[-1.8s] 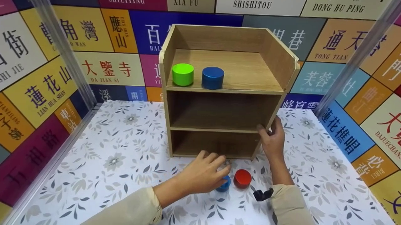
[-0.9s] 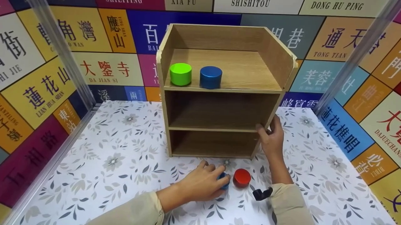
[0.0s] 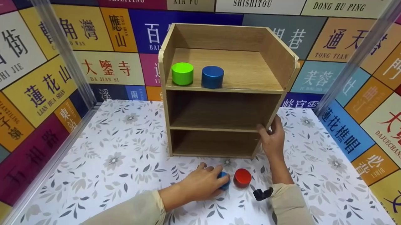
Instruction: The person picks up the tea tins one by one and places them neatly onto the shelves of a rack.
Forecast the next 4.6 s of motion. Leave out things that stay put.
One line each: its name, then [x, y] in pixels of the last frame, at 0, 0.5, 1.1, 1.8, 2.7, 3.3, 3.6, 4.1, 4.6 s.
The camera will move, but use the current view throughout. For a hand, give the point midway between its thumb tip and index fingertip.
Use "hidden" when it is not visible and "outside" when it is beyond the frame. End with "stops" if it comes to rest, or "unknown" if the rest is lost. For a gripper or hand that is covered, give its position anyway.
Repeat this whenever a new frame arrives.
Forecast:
blue round tea tin: [223, 181] [224, 180] [223, 180] [222, 176] [223, 170] [227, 164] [227, 161] [228, 158] [230, 154]
left hand: [229, 182] [229, 181] [229, 179] [228, 177] [232, 171] [236, 164] [237, 161] [239, 158] [240, 153]

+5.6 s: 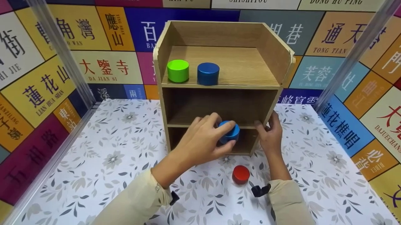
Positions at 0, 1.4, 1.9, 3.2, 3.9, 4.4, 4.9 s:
blue round tea tin: [229, 132] [237, 85] [236, 79] [240, 75] stops
left hand: [239, 130] [247, 82] [246, 76] [247, 74] [248, 73] [251, 79] [252, 120]

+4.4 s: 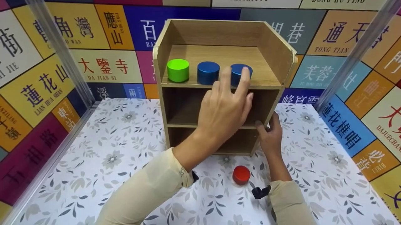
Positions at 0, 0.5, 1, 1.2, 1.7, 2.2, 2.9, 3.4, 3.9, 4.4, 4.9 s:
left hand: [252, 79] [253, 120] [249, 151] [249, 159] [250, 172] [249, 175] [250, 177] [250, 176] [250, 175] [247, 175] [244, 173]

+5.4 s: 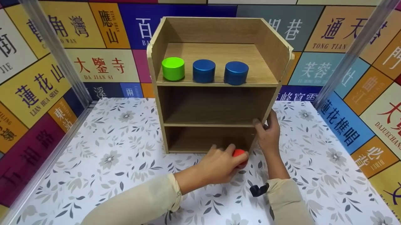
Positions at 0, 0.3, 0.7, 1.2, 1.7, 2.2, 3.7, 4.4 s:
red round tea tin: [239, 158] [241, 152] [242, 146] [246, 131] [252, 116] [256, 111] [266, 84] [266, 77]
left hand: [246, 159] [249, 152] [248, 146] [253, 133] [258, 118] [262, 114] [278, 83] [274, 79]

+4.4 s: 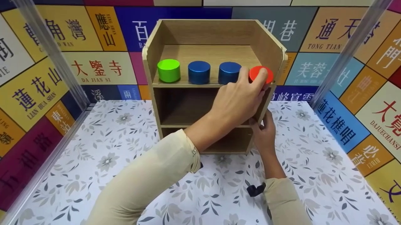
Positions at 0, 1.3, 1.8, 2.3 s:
left hand: [268, 79] [267, 72] [270, 70] unknown

